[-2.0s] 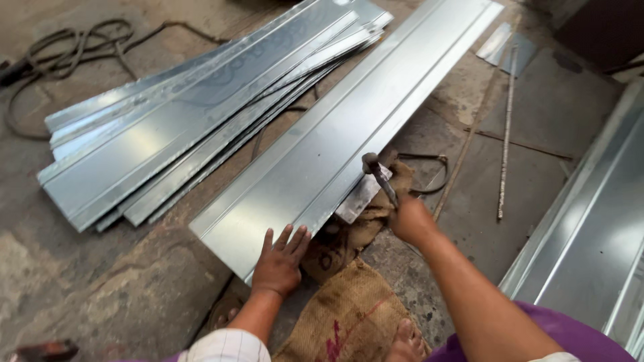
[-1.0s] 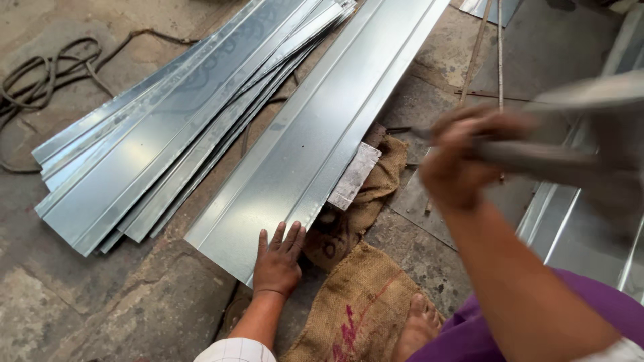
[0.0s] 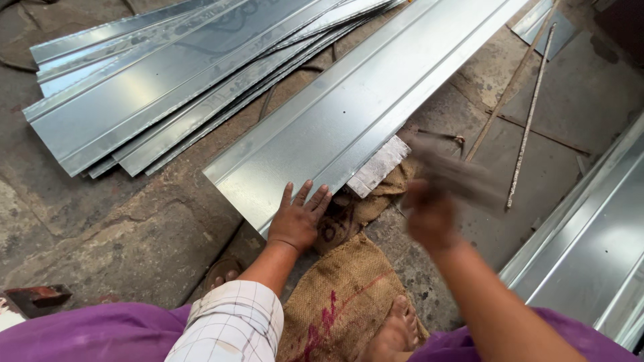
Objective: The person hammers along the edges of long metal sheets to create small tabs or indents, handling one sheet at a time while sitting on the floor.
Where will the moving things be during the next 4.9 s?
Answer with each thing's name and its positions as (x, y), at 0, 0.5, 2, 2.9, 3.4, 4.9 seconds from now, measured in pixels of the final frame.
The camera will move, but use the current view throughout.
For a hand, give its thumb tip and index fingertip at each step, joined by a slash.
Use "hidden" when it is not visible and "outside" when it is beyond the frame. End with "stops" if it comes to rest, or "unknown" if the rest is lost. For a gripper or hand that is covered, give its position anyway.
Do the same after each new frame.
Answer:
ball-peen hammer: (448, 179) (485, 167) (486, 108) (385, 172) (428, 166) (558, 96)
left hand: (308, 217)/(330, 194) (311, 213)/(333, 192) (302, 222)/(325, 200) (287, 225)/(317, 202) (285, 230)/(314, 209) (281, 235)/(309, 209)
right hand: (386, 186)/(386, 182) (448, 180)/(438, 172) (476, 149)/(449, 164) (405, 177)/(395, 168) (409, 177)/(403, 172) (521, 134)/(477, 140)

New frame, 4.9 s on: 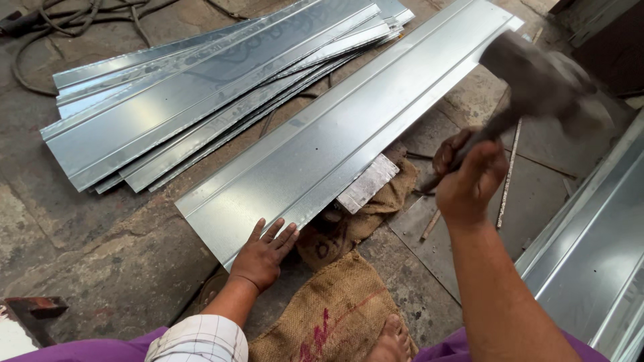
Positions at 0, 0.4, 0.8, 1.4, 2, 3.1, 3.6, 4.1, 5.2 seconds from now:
ball-peen hammer: (508, 116) (430, 131) (380, 173) (380, 185) (381, 186) (376, 191) (390, 199) (370, 207) (375, 199)
long ribbed galvanized metal sheet: (352, 123) (348, 136) (343, 130) (353, 128) (339, 142) (335, 146) (331, 147) stops
left hand: (273, 258)/(300, 231) (265, 266)/(295, 239) (264, 266)/(288, 237) (292, 205)/(291, 203) (275, 121)/(245, 126) (235, 149)/(222, 164) (238, 143)/(224, 158) (237, 147)/(222, 167) (235, 150)/(222, 172)
right hand: (480, 150)/(446, 158) (430, 156)/(415, 178) (383, 184)/(384, 187) (381, 194)/(385, 202) (383, 193)/(381, 207) (384, 211)/(388, 218) (390, 210)/(392, 224) (379, 218)/(381, 227) (382, 205)/(382, 217)

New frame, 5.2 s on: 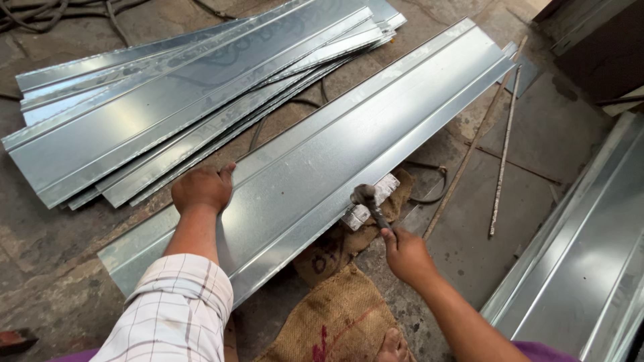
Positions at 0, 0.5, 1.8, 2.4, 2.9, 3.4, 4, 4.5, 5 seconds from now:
ball-peen hammer: (378, 215) (430, 220) (407, 178) (396, 187) (401, 206) (405, 204) (398, 200) (456, 199) (593, 244)
long ribbed galvanized metal sheet: (327, 163) (327, 160) (319, 170) (319, 168) (322, 177) (316, 175) (315, 174) (315, 177) (311, 182)
left hand: (230, 163)/(215, 185) (231, 161)/(216, 183) (221, 170)/(205, 185) (220, 169)/(204, 183) (223, 175)/(205, 192) (214, 178)/(198, 195) (209, 176)/(194, 189) (209, 178)/(195, 196) (205, 184)/(189, 195)
right hand: (386, 222)/(385, 233) (422, 234)/(416, 222) (419, 201)/(412, 215) (410, 205)/(401, 218) (407, 217)/(405, 221) (423, 216)/(413, 218) (415, 208)/(411, 212) (446, 218)/(433, 212) (490, 213)/(468, 205)

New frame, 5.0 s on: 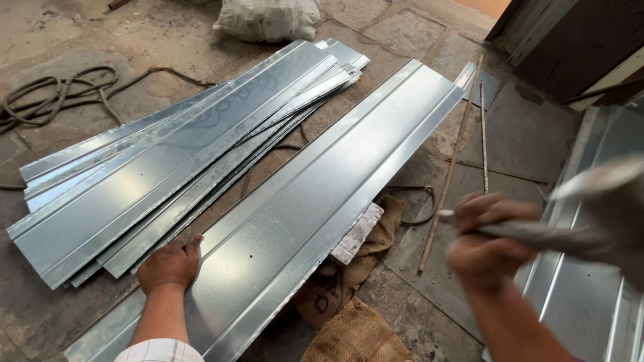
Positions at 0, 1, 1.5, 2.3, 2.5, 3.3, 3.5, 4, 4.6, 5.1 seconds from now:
ball-peen hammer: (558, 237) (375, 230) (355, 249) (481, 178) (395, 225) (408, 187) (480, 189) (448, 169) (459, 183) (438, 167)
long ribbed galvanized metal sheet: (300, 216) (288, 221) (284, 219) (282, 214) (284, 212) (295, 208) (298, 208) (302, 206) stops
left hand: (196, 235)/(183, 248) (204, 223)/(192, 237) (204, 222)/(192, 239) (198, 221)/(187, 238) (196, 224)/(186, 241) (198, 225)/(184, 239) (199, 226)/(184, 241) (202, 227)/(188, 241) (204, 229)/(190, 244) (200, 231)/(186, 247)
right hand: (460, 223)/(442, 217) (392, 253)/(391, 271) (371, 263)/(378, 285) (462, 225)/(438, 231) (391, 252)/(383, 250) (414, 213)/(406, 239) (452, 231)/(426, 238) (434, 213)/(421, 226) (441, 217)/(424, 227) (431, 209)/(420, 224)

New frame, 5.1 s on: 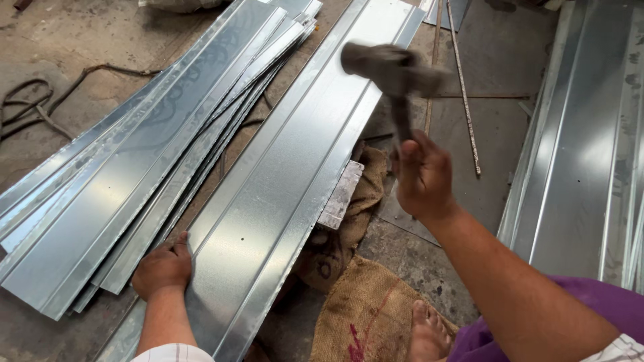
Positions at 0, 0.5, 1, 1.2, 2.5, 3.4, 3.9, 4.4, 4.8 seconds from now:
ball-peen hammer: (399, 109) (371, 123) (360, 153) (405, 113) (505, 210) (438, 221) (444, 149) (469, 138) (461, 92)
long ribbed galvanized metal sheet: (282, 181) (281, 183) (282, 179) (285, 178) (270, 200) (274, 204) (279, 210) stops
left hand: (181, 233)/(175, 252) (179, 234)/(171, 250) (180, 231)/(172, 249) (179, 231)/(173, 250) (150, 265)/(128, 279) (146, 306)/(130, 315) (317, 230)/(306, 217) outside outside
right hand: (400, 157)/(395, 174) (387, 158)/(388, 176) (372, 168)/(378, 190) (396, 154)/(390, 168) (451, 191)/(442, 217) (394, 208)/(385, 224) (404, 132)/(388, 147) (463, 113)/(451, 122) (429, 120)/(432, 118)

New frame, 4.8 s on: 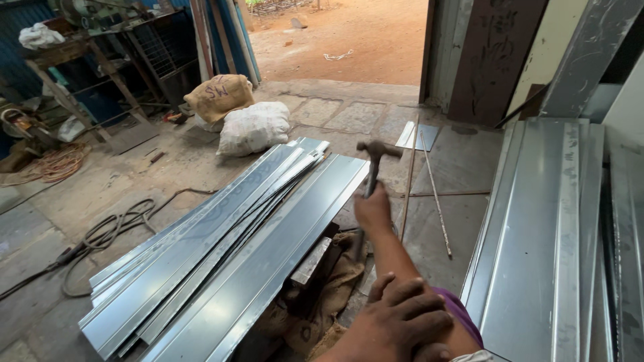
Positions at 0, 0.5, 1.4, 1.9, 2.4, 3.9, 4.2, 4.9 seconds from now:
ball-peen hammer: (373, 176) (391, 197) (371, 207) (362, 212) (371, 255) (339, 203) (329, 272) (327, 215)
long ribbed galvanized metal sheet: (267, 256) (267, 256) (267, 256) (267, 256) (294, 277) (274, 279) (276, 279) (281, 281)
left hand: (441, 346)/(446, 319) outside/(474, 326) outside/(451, 328) (304, 246)/(303, 237) (250, 264)/(234, 272) (261, 230)/(256, 246) stops
right hand: (357, 192)/(362, 192) (377, 196)/(379, 216) (356, 203)/(361, 217) (347, 217)/(354, 228) (356, 256)/(363, 259) (329, 226)/(323, 231) (326, 274)/(340, 285) (327, 230)/(330, 251)

